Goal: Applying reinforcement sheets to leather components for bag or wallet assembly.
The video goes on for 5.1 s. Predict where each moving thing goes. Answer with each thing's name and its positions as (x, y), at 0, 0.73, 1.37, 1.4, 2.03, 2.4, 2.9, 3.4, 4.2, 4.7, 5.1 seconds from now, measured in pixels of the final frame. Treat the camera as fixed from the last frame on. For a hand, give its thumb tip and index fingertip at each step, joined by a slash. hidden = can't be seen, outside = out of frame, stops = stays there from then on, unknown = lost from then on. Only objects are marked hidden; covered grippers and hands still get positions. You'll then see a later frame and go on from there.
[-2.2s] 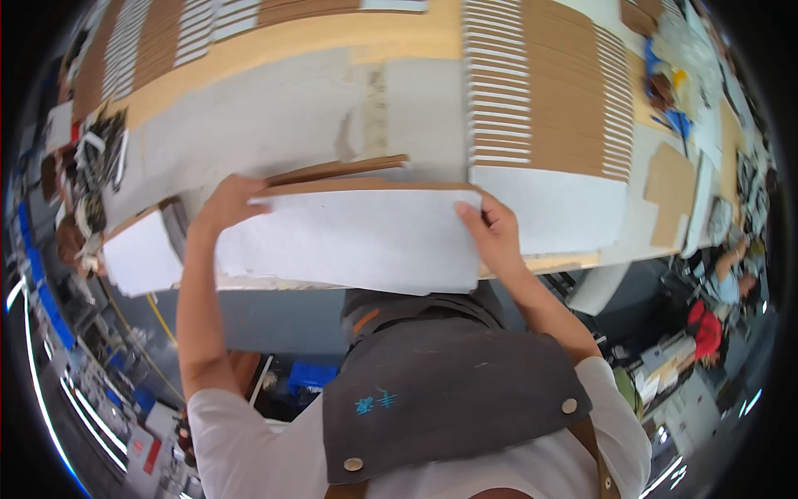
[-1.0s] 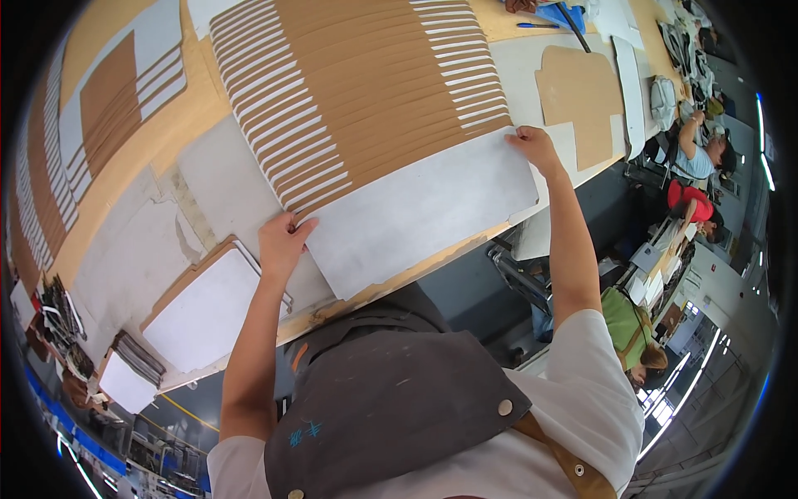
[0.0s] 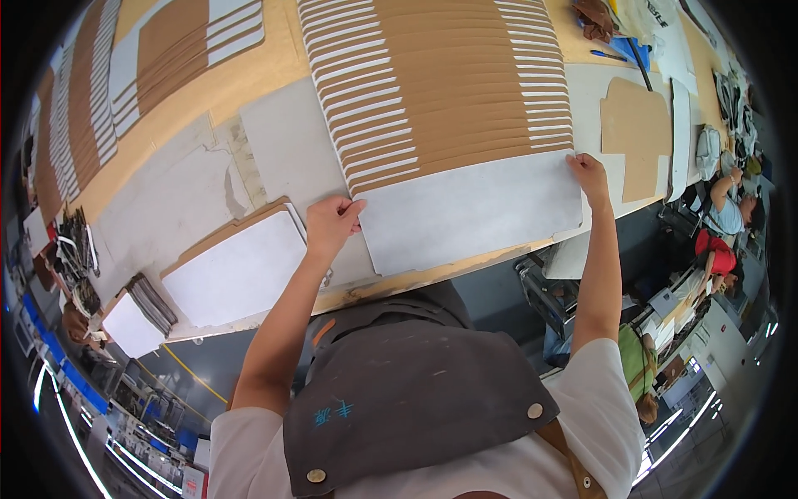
tan leather panel with white backing: (476, 210) (444, 219) (444, 219) (444, 219) (444, 219) hidden hidden hidden hidden hidden hidden
tan leather panel with white backing: (237, 266) (237, 266) (236, 272) (235, 272) (353, 257) (473, 219) (476, 220) (478, 219) (476, 219) (455, 228) (455, 228)
tan leather panel with white backing: hidden hidden hidden hidden (237, 267) (237, 267) (237, 267) (237, 267) (237, 267) (237, 267) (213, 291)
left hand: (363, 203)/(356, 213) (292, 213)/(283, 197) (285, 213)/(281, 205) (285, 215)/(280, 207) (250, 279)/(233, 268) (379, 213)/(359, 218) (374, 214)/(353, 223) (376, 212)/(355, 222) (370, 209)/(356, 222) (300, 210)/(292, 197) (279, 214)/(277, 205)
right hand: (568, 158)/(571, 164) (554, 151)/(563, 126) (301, 214)/(290, 198) (301, 215)/(291, 200) (500, 204)/(496, 199) (569, 163)/(570, 172) (564, 161)/(567, 172) (564, 160)/(567, 164) (568, 157)/(569, 162) (567, 159)/(573, 146) (357, 203)/(343, 187)

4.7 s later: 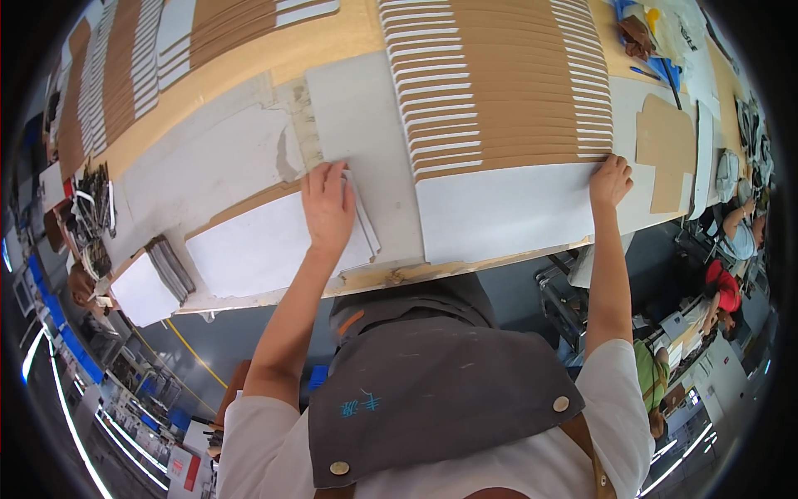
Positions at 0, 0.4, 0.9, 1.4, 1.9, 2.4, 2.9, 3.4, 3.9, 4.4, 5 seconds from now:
tan leather panel with white backing: (272, 240) (256, 249) (272, 280) (528, 236) (531, 219) (528, 217) (527, 215) (528, 215) (523, 219) stops
left hand: (352, 183)/(347, 168) (328, 185)/(328, 175) (233, 249)/(229, 238) (421, 223)/(409, 218) (424, 200)/(412, 203) (424, 199)/(406, 202) (424, 200)/(408, 202) (417, 202)/(405, 210) (418, 198)/(405, 209) (419, 199)/(404, 210) (415, 184)/(411, 176)
right hand: (602, 165)/(608, 154) (412, 182)/(402, 163) (370, 241)/(371, 235) (611, 188)/(607, 190) (601, 178)/(601, 186) (601, 175)/(601, 179) (600, 175)/(602, 178) (602, 175)/(604, 178) (603, 175)/(604, 179) (601, 175)/(604, 177) (585, 171)/(589, 152)

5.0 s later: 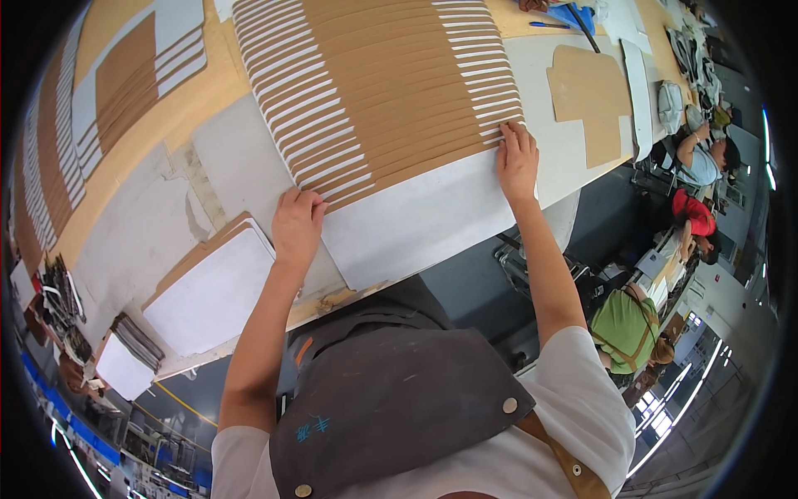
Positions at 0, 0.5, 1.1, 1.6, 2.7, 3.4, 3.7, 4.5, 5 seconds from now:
tan leather panel with white backing: (212, 286) (212, 286) (212, 286) (215, 294) (434, 243) (441, 223) stops
left hand: (323, 209)/(317, 203) (322, 202)/(316, 201) (238, 243)/(225, 226) (251, 238)/(243, 226) (314, 261)/(307, 254) (330, 223)/(318, 230) stops
right hand: (505, 145)/(504, 125) (488, 151)/(500, 126) (319, 212)/(304, 185) (268, 233)/(255, 219) (527, 176)/(531, 167) (520, 146)/(523, 149) (521, 147)/(522, 148) (524, 145)/(527, 146) (526, 145)/(529, 147)

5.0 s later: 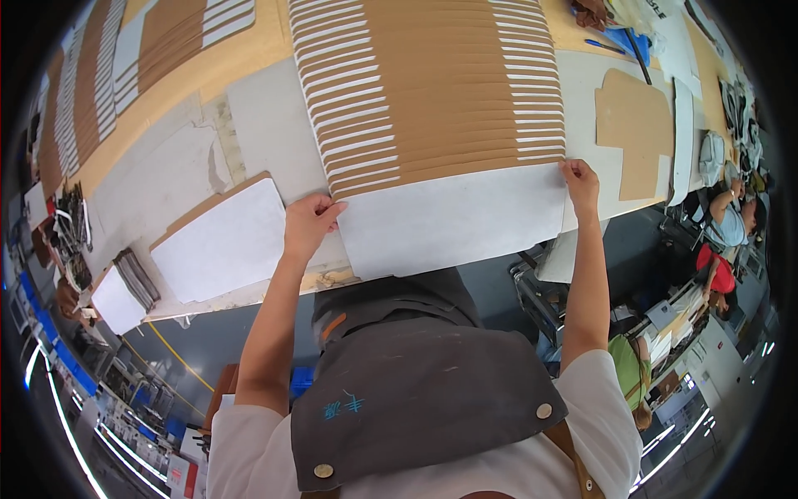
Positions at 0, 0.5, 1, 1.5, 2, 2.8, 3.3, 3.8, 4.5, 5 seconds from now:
tan leather panel with white backing: (224, 241) (224, 241) (224, 241) (226, 247) (229, 245) (225, 245) (224, 243) (223, 241) (220, 247) (214, 261)
left hand: (343, 204)/(333, 209) (335, 204)/(325, 207) (266, 185)/(260, 175) (257, 188)/(254, 186) (249, 194)/(246, 194) (242, 202)/(241, 199) (250, 198)/(244, 190) (253, 199)/(246, 183) (240, 216)/(231, 212) (186, 255)/(184, 245)
right hand: (560, 163)/(562, 166) (561, 164)/(565, 156) (528, 176)/(529, 159) (290, 204)/(286, 190) (273, 197)/(280, 196) (262, 195)/(268, 191) (266, 186)/(271, 184) (266, 187)/(273, 189) (252, 205)/(257, 180) (248, 282)/(228, 273)

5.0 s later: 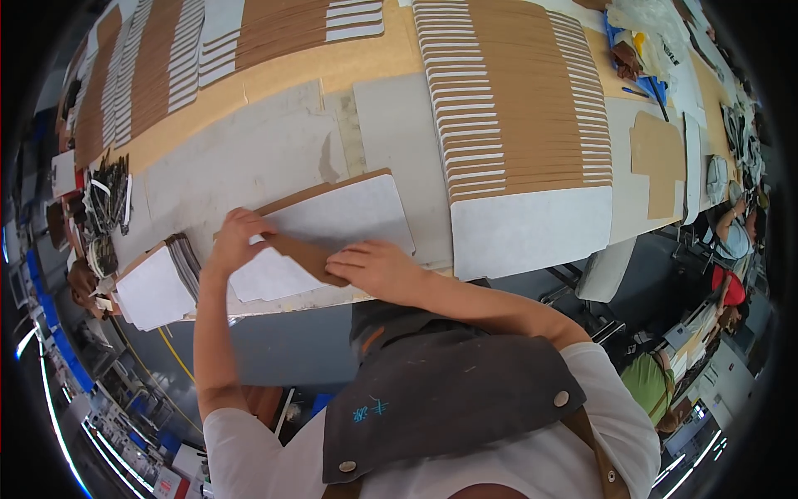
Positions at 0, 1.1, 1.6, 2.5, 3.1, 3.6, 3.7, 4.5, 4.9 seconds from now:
tan leather panel with white backing: (289, 259) (546, 239) (544, 237) (545, 235) (541, 237) (546, 235) (547, 235) (543, 236) (535, 237)
left hand: (266, 246)/(268, 234) (455, 229)/(444, 236) (448, 224)/(432, 231) (443, 223)/(430, 232) (444, 222)/(434, 228) (442, 223)/(430, 230) (442, 223)/(430, 230) (446, 225)/(434, 231) (417, 218)/(406, 212)
right hand: (353, 275)/(335, 262) (609, 202)/(609, 211) (603, 199)/(605, 205) stops

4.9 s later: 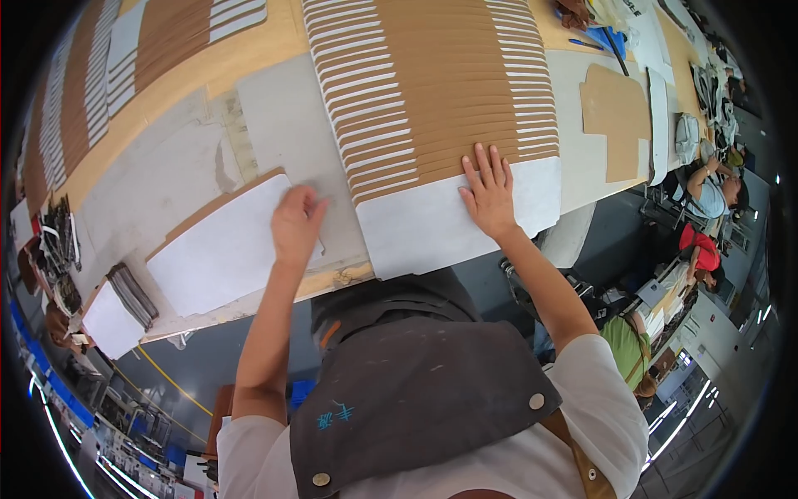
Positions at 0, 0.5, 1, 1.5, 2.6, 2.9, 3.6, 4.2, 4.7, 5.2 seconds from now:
tan leather panel with white backing: (228, 247) (230, 247) (249, 257) (477, 227) (470, 225) stops
left hand: (330, 209)/(318, 204) (274, 187)/(268, 178) (217, 241)/(212, 223) (376, 234)/(360, 231) (363, 216)/(352, 228) (361, 218)/(348, 231) (363, 214)/(354, 222) (361, 211)/(348, 219) (435, 207)/(430, 172) (440, 198)/(440, 176)
right hand: (462, 189)/(465, 159) (298, 197)/(298, 162) (298, 230)/(302, 220) (560, 179)/(558, 176) (548, 169)/(550, 175) (550, 168)/(552, 172) (554, 169)/(557, 172) (550, 164)/(554, 160) (485, 175)/(495, 145) (492, 187)/(491, 163)

